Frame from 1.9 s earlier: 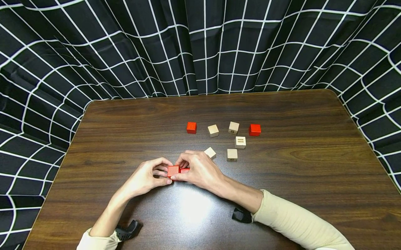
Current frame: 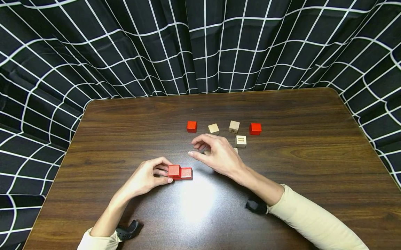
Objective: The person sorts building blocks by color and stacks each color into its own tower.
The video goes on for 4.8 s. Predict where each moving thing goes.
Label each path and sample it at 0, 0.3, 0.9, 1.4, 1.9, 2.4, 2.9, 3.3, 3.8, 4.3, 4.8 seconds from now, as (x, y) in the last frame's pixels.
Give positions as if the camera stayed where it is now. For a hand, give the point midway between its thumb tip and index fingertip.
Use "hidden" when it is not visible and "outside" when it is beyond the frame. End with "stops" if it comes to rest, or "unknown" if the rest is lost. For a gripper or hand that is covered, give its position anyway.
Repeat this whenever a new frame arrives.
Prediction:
right hand: (194, 150) (201, 147) (215, 138) (224, 136) (235, 133) (245, 130) (253, 127) (257, 126) (261, 125) stops

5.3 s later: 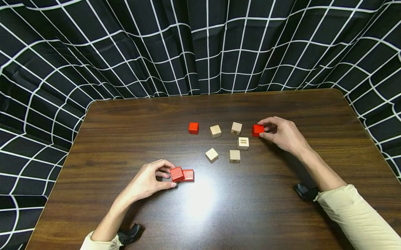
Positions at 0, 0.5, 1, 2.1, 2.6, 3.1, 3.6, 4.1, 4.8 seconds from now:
red block: (258, 131) (259, 130) (257, 127) (240, 137) (231, 143) (219, 151) (209, 159) (202, 163) (193, 168)
right hand: (264, 129) (265, 129) (263, 127) (246, 138) (238, 144) (225, 153) (214, 160) (207, 165) (197, 170)

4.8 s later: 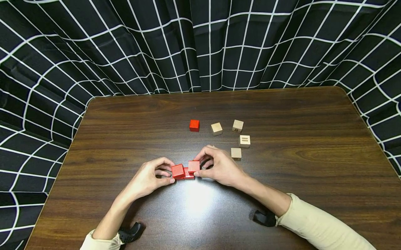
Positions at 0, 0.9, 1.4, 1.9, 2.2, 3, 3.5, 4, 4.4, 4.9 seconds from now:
right hand: (198, 169) (192, 173) (192, 172) (191, 172) (191, 166) (197, 135) (200, 124) stops

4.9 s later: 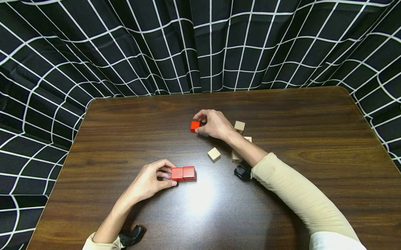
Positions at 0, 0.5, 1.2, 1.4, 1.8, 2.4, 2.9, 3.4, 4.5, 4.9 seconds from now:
red block: (195, 126) (195, 126) (196, 123) (196, 122) (194, 123) (191, 133) (188, 141) (187, 148) (182, 163) (182, 167)
right hand: (199, 125) (200, 127) (201, 123) (201, 122) (200, 124) (196, 134) (193, 142) (192, 149) (189, 164) (188, 168)

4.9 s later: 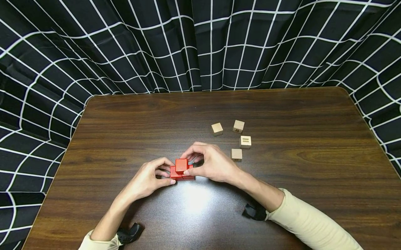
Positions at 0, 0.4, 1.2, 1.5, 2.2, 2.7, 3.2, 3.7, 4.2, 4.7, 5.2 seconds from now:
left hand: (179, 176) (179, 176) (179, 175) (179, 176) (181, 174) (184, 171) (196, 163) (212, 160) (235, 162) (242, 161) (243, 159)
right hand: (187, 167) (186, 169) (186, 170) (186, 170) (191, 165) (205, 157) (218, 148) (232, 143) (243, 143) (249, 145) (252, 150)

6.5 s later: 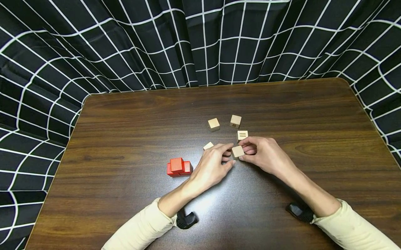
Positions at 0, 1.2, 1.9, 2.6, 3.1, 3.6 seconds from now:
natural wooden block: (237, 152) (237, 157) (231, 167) (228, 169) stops
left hand: (238, 152) (238, 158) (233, 168) (230, 170) stops
right hand: (244, 152) (244, 160) (238, 169) stops

